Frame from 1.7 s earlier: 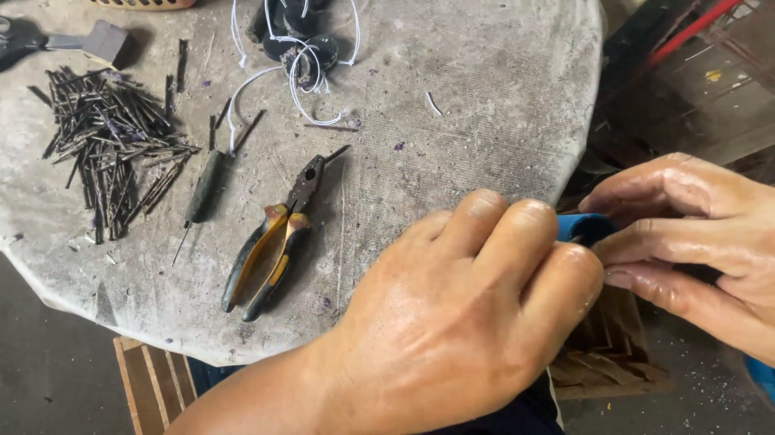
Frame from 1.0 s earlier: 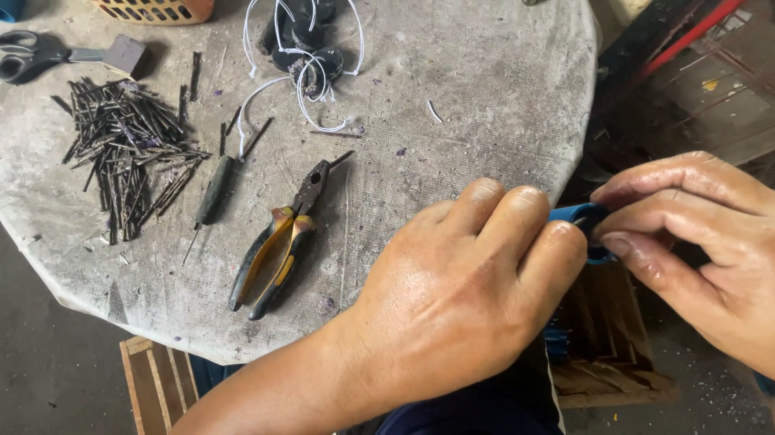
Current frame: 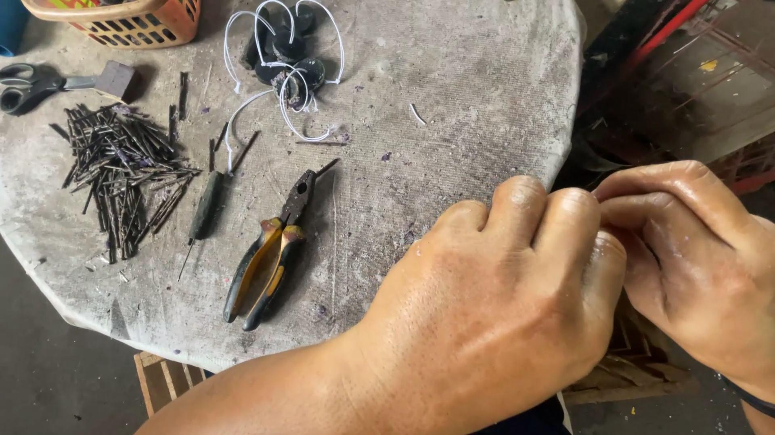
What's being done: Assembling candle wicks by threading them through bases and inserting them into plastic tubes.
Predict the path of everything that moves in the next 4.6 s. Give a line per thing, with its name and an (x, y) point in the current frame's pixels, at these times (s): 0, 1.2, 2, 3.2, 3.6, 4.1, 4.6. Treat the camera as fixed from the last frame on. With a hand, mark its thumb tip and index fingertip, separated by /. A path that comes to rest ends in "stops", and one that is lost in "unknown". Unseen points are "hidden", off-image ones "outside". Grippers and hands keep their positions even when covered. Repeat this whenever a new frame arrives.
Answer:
blue plastic tube: hidden hidden hidden (557, 217) (515, 230) (526, 204) (519, 190)
thin dark metal rod: hidden hidden hidden hidden (551, 244) (541, 217) (529, 200)
left hand: (579, 249)/(571, 262) (568, 239)/(565, 249) (563, 234)/(558, 246) (548, 257)/(521, 257) (541, 274)/(545, 308) (524, 244)/(526, 278) (514, 226)/(514, 265)
right hand: (610, 213)/(595, 214) (597, 196)/(587, 211) (594, 199)/(588, 207) (579, 204)/(581, 213) (576, 208)/(579, 215) (534, 244)/(569, 184) (524, 227)/(537, 160)

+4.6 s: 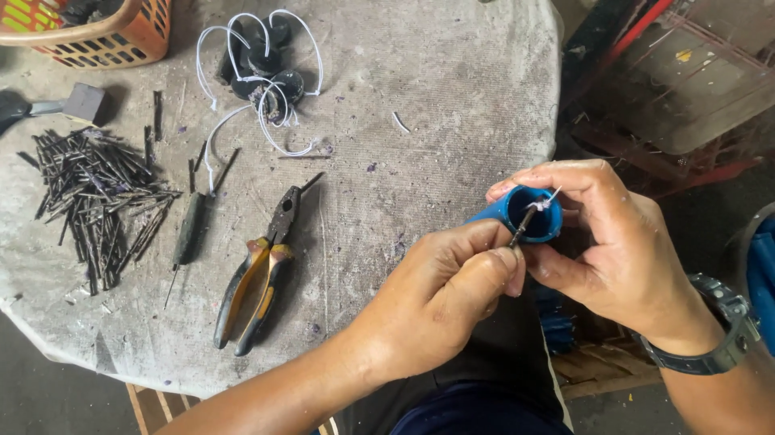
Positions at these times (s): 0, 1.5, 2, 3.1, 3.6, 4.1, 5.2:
blue plastic tube: (511, 214) (501, 209) (501, 239) (540, 263) (542, 261) (545, 266) (538, 252)
thin dark metal rod: (522, 227) (518, 218) (531, 238) (583, 274) (586, 270) (590, 274) (590, 236)
left hand: (508, 255)/(511, 295) (522, 261)/(502, 283) (533, 298)/(488, 187) (604, 327)/(570, 230) (605, 319)/(567, 227) (611, 334)/(571, 235) (594, 298)/(559, 224)
right hand: (518, 253)/(527, 183) (508, 256)/(520, 167) (526, 290)/(552, 174) (592, 253)/(598, 227) (595, 239)/(600, 224) (603, 246)/(611, 229) (634, 247)/(629, 234)

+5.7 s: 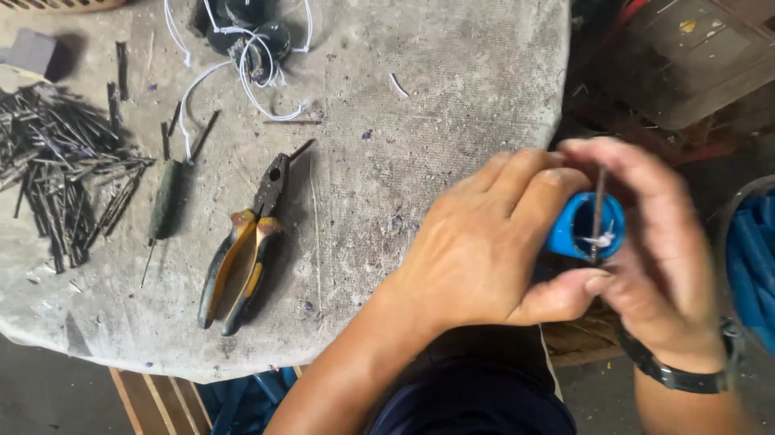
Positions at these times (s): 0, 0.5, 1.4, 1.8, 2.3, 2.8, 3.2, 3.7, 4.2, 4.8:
blue plastic tube: (563, 227) (541, 221) (561, 231) (512, 259) (489, 228) (487, 223) (493, 230) (501, 238) (502, 222) (539, 251)
thin dark metal rod: (598, 215) (550, 194) (520, 247) (508, 267) (508, 228) hidden hidden hidden hidden (549, 251)
left hand: (601, 282)/(582, 176) (527, 249)/(533, 225) (564, 252)/(526, 274) (499, 248)/(507, 211) (514, 278)/(501, 275) (515, 293)/(496, 276) (530, 308)/(474, 262) (501, 301)/(473, 259) (516, 282)/(494, 241) (542, 302)/(476, 295)
right hand: (608, 271)/(609, 151) (517, 269)/(533, 146) (564, 181)/(540, 203) (536, 213)/(517, 221) (525, 200)/(505, 208) (511, 203)/(494, 212) (511, 210)/(493, 222) (522, 210)/(499, 221) (534, 199)/(519, 212) (602, 223)/(566, 217)

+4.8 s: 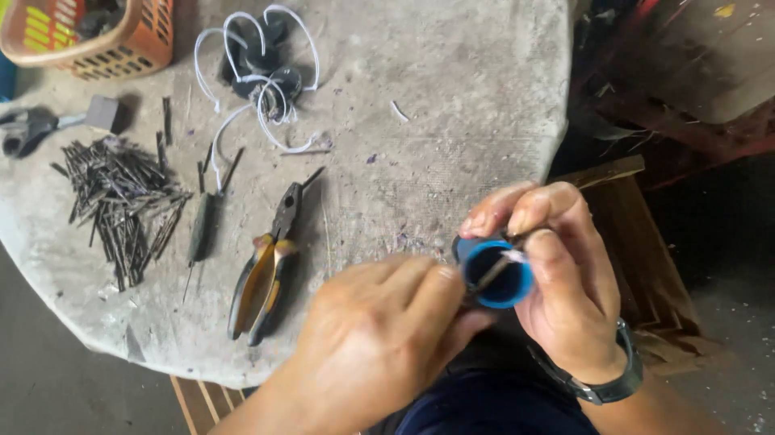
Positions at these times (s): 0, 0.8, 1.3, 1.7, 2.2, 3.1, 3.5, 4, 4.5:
blue plastic tube: (489, 267) (506, 274) (498, 278) (495, 281) (481, 252) (500, 228) (509, 229) stops
thin dark metal rod: (498, 267) (526, 269) (516, 272) (512, 268) (502, 255) (521, 272) (528, 263) (528, 257) (530, 254)
left hand: (492, 314)/(436, 308) (521, 337)/(512, 252) (518, 337)/(500, 250) (509, 324)/(493, 255) (501, 317)/(465, 305) (507, 316)/(489, 316) (511, 303)/(490, 316) (510, 297)/(494, 309) (515, 296)/(500, 302)
right hand: (541, 240)/(516, 234) (555, 270)/(562, 246) (539, 268)/(545, 243) (541, 260)/(535, 243) (494, 326)/(506, 215) (488, 279)/(525, 221) (500, 281)/(524, 222) (498, 266)/(520, 216) (503, 288)/(528, 212)

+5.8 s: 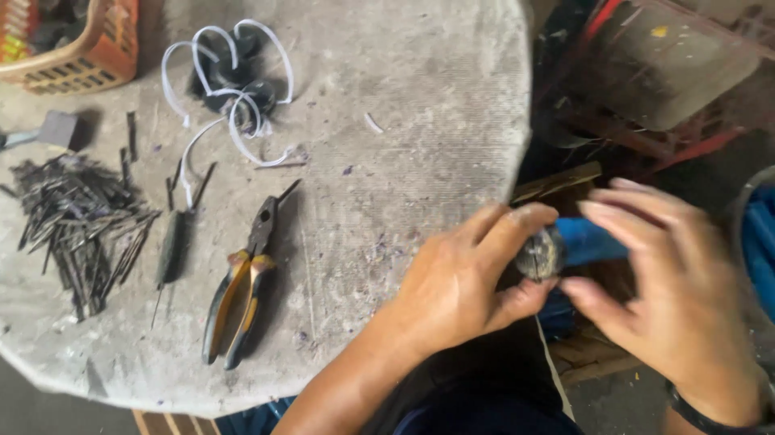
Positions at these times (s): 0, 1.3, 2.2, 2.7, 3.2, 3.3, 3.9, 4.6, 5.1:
blue plastic tube: (586, 242) (573, 280) (657, 241) (643, 262) (662, 260) (654, 258) (653, 256) (656, 265) (586, 314)
pliers with yellow and black handles: hidden hidden (208, 284) (147, 255) (456, 236) (507, 272) (540, 302) (543, 310) (527, 284)
left hand: (548, 283)/(548, 212) (502, 309)/(505, 241) (199, 317)/(198, 305) (106, 335)/(154, 305) (438, 313)/(455, 278) (479, 337)/(498, 305) (519, 353)/(512, 310) (522, 356)/(514, 319) (516, 338)/(505, 304)
right hand: (575, 278)/(595, 214) (521, 301)/(517, 242) (626, 247)/(652, 187) (649, 232)/(645, 188) (701, 252)/(668, 187) (688, 251)/(672, 192) (648, 263)/(676, 202) (632, 283)/(669, 220) (576, 323)/(605, 254)

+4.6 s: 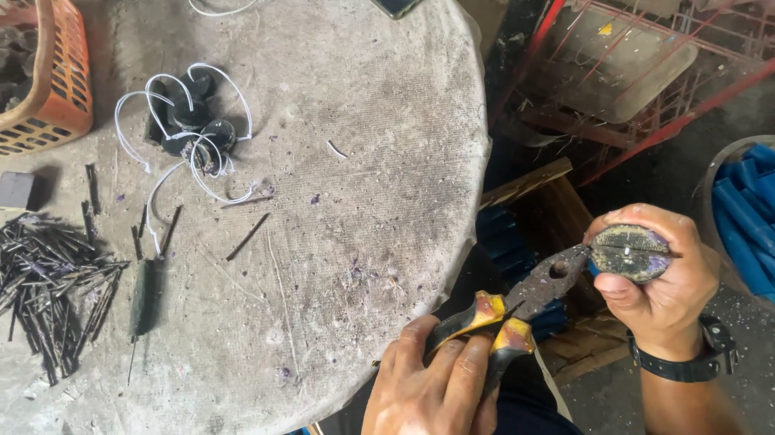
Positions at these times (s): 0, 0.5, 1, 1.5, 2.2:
blue plastic tube: (615, 260) (557, 314) (591, 258) (605, 246) (599, 264)
pliers with yellow and black handles: (501, 323) (490, 297) (474, 307) (489, 314) (493, 316)
left hand: (494, 367)/(484, 330) (489, 348)/(475, 315) (464, 358)/(460, 321) (482, 357)/(474, 327) (488, 358)/(477, 329)
right hand: (594, 280)/(623, 214) (548, 324)/(569, 252) (595, 263)/(610, 204) (572, 263)/(601, 209) (567, 287)/(590, 227)

